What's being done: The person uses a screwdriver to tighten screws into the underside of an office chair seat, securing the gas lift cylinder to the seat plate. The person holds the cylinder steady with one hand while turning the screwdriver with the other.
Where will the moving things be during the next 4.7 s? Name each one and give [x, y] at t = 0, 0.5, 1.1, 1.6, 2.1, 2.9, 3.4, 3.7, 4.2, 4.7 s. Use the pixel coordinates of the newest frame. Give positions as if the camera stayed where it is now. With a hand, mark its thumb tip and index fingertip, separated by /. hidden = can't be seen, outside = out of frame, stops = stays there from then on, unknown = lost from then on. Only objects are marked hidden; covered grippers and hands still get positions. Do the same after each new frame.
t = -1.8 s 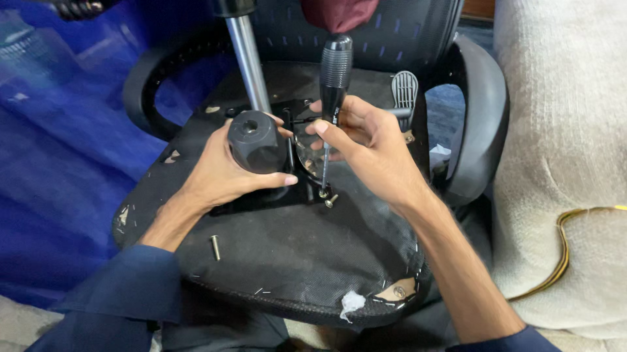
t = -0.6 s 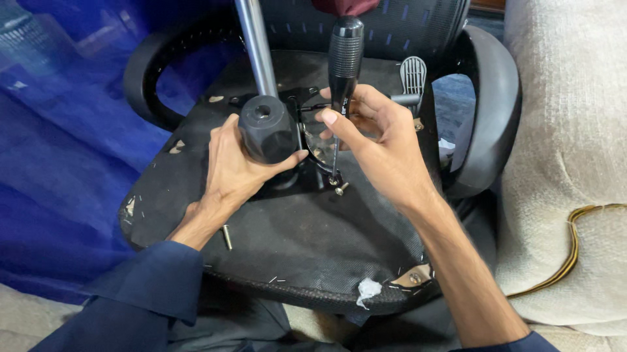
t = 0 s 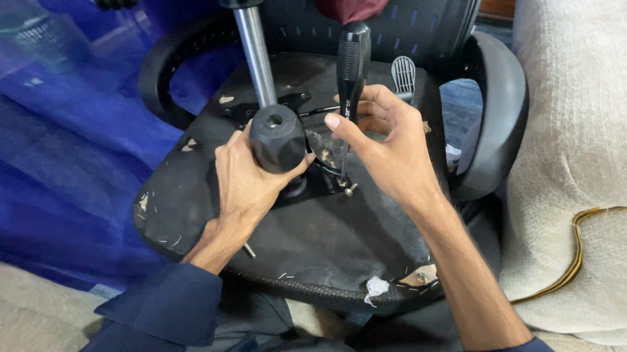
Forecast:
black-handled screwdriver: [350, 95] [340, 100] [332, 98] [338, 93] [329, 99] [357, 73] [316, 107] [304, 107] stops
black seat plate with knob and gas lift cylinder: [278, 144] [284, 146] [280, 149] [283, 142] [290, 140] [293, 140] [288, 136] stops
left hand: [311, 156]/[280, 130] [318, 174]/[276, 123] [330, 173]/[315, 172] [308, 132]/[290, 116] [320, 123]/[302, 119] [301, 116]/[303, 119] [250, 149]/[256, 128] [256, 136]/[255, 122] [283, 109]/[276, 75] [271, 29]/[285, 26]
right hand: [329, 121]/[336, 102] [319, 134]/[328, 103] [320, 122]/[320, 105] [315, 118]/[335, 105] [321, 119]/[319, 102] [355, 81]/[335, 73] [253, 144]/[324, 103] [238, 153]/[317, 91] [260, 154]/[308, 86] [261, 158]/[312, 87]

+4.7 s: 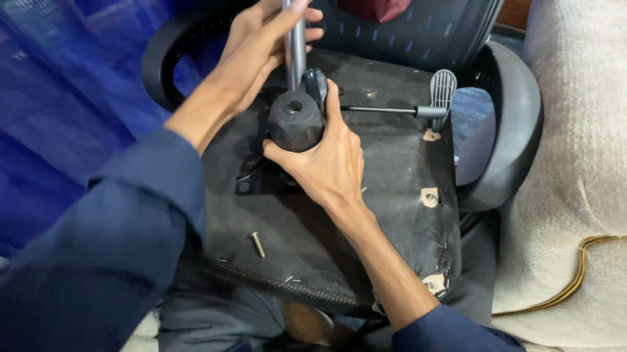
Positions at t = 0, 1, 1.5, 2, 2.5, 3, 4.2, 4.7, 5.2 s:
black-handled screwdriver: [317, 94] [317, 98] [317, 95] [316, 94] [316, 96] [349, 102] [390, 82] [374, 87] [376, 95]
black seat plate with knob and gas lift cylinder: [296, 129] [295, 132] [296, 132] [295, 131] [295, 133] [294, 131] [287, 145] stops
left hand: [291, 11]/[305, 10] outside/[293, 23] outside/[300, 20] outside outside outside [296, 177]/[272, 127] [336, 203]/[330, 180] [352, 177]/[352, 155]
right hand: [268, 145]/[327, 77] [267, 147]/[326, 80] [267, 149]/[330, 83] [267, 147]/[325, 81] [266, 150]/[327, 85] [355, 84]/[335, 99] [386, 79]/[385, 57] [370, 92]/[375, 57] [372, 100]/[379, 68]

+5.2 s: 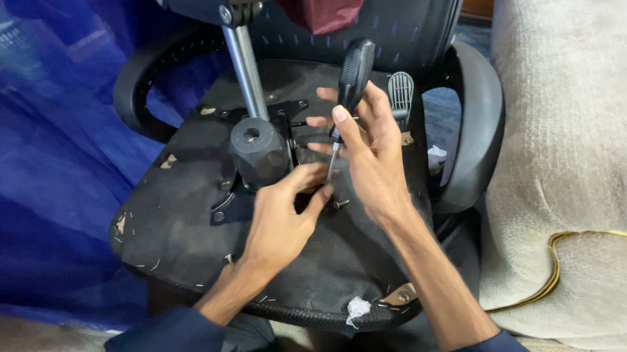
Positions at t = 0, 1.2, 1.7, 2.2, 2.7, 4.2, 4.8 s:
black-handled screwdriver: [346, 106] [347, 106] [344, 102] [344, 107] [346, 108] [331, 107] [317, 105]
left hand: [331, 187]/[330, 166] [287, 172]/[250, 140] [288, 171]/[251, 138] [332, 211]/[319, 178] [336, 169]/[342, 165] [326, 164]/[334, 164] [321, 159]/[327, 158]
right hand: [341, 112]/[346, 79] [341, 114]/[350, 79] [337, 114]/[346, 73] [334, 117]/[351, 77] [337, 111]/[337, 99] [319, 121]/[319, 118] [309, 116]/[310, 106]

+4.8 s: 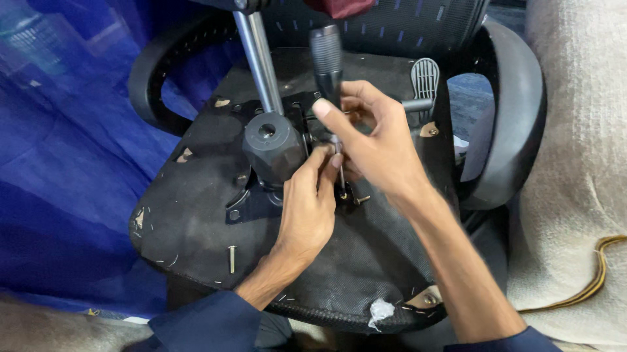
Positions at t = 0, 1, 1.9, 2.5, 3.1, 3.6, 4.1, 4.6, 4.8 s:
black-handled screwdriver: [331, 98] [317, 101] [318, 103] [333, 104] [336, 103] [335, 103] [328, 100] [341, 104] [343, 103]
black seat plate with knob and gas lift cylinder: [274, 154] [274, 154] [274, 154] [274, 154] [278, 156] [279, 165] stops
left hand: [337, 156]/[343, 155] [342, 159]/[341, 154] [335, 170]/[337, 161] [290, 181]/[259, 185] [304, 174]/[273, 131] [312, 178]/[272, 138] [266, 102]/[302, 120] [320, 137]/[348, 125] [333, 139]/[349, 138]
right hand: [323, 110]/[324, 99] [308, 111]/[303, 87] [315, 120]/[311, 102] [320, 100]/[316, 106] [324, 116]/[325, 92] [318, 120]/[327, 90] [327, 111]/[324, 85] [322, 125]/[328, 101] [318, 117]/[324, 101]

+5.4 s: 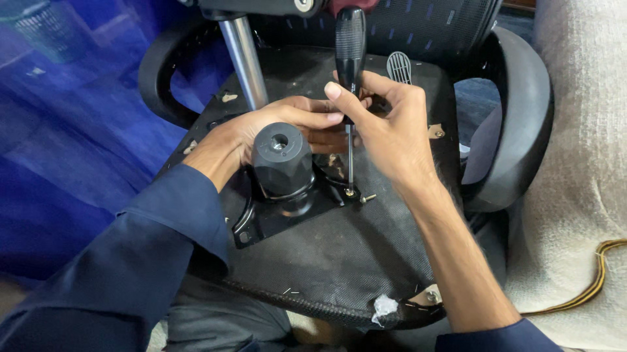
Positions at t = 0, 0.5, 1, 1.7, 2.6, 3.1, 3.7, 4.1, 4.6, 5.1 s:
black-handled screwdriver: [350, 90] [354, 92] [358, 96] [342, 94] [351, 89] [349, 92] [369, 82] [359, 93] stops
left hand: [338, 115]/[354, 120] [339, 121]/[357, 116] [343, 115]/[358, 131] [341, 122]/[357, 120] [341, 113]/[360, 111] [341, 117]/[353, 124] [341, 118]/[362, 110] [346, 122]/[359, 128] [348, 116]/[364, 127] [344, 122]/[360, 132]
right hand: [334, 89]/[331, 87] [338, 101]/[338, 91] [340, 115]/[358, 88] [322, 102]/[346, 82] [344, 76]/[345, 45] [336, 92]/[356, 53] [353, 71]/[372, 25] [343, 87]/[363, 43] [349, 84]/[358, 53] [332, 102]/[372, 62]

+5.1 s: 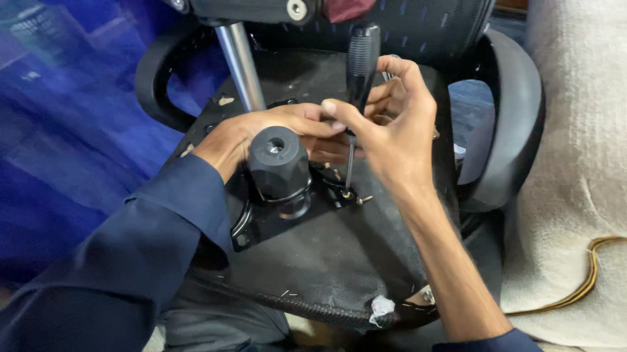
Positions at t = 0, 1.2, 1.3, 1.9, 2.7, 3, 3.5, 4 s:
black-handled screwdriver: [358, 98] [355, 97] [352, 98] [357, 95] [350, 99] [354, 89] [369, 82] [346, 92]
left hand: [344, 123]/[360, 133] [342, 117]/[360, 129] [341, 117]/[357, 125] [343, 117]/[360, 129] [342, 122]/[357, 124] [338, 105]/[354, 119] [243, 111]/[268, 112] [343, 189]/[321, 153]
right hand: [332, 104]/[373, 65] [345, 99]/[350, 71] [337, 99]/[355, 62] [342, 97]/[359, 58] [330, 99]/[349, 68] [339, 87]/[356, 61] [348, 80]/[370, 43] [321, 99]/[353, 56]

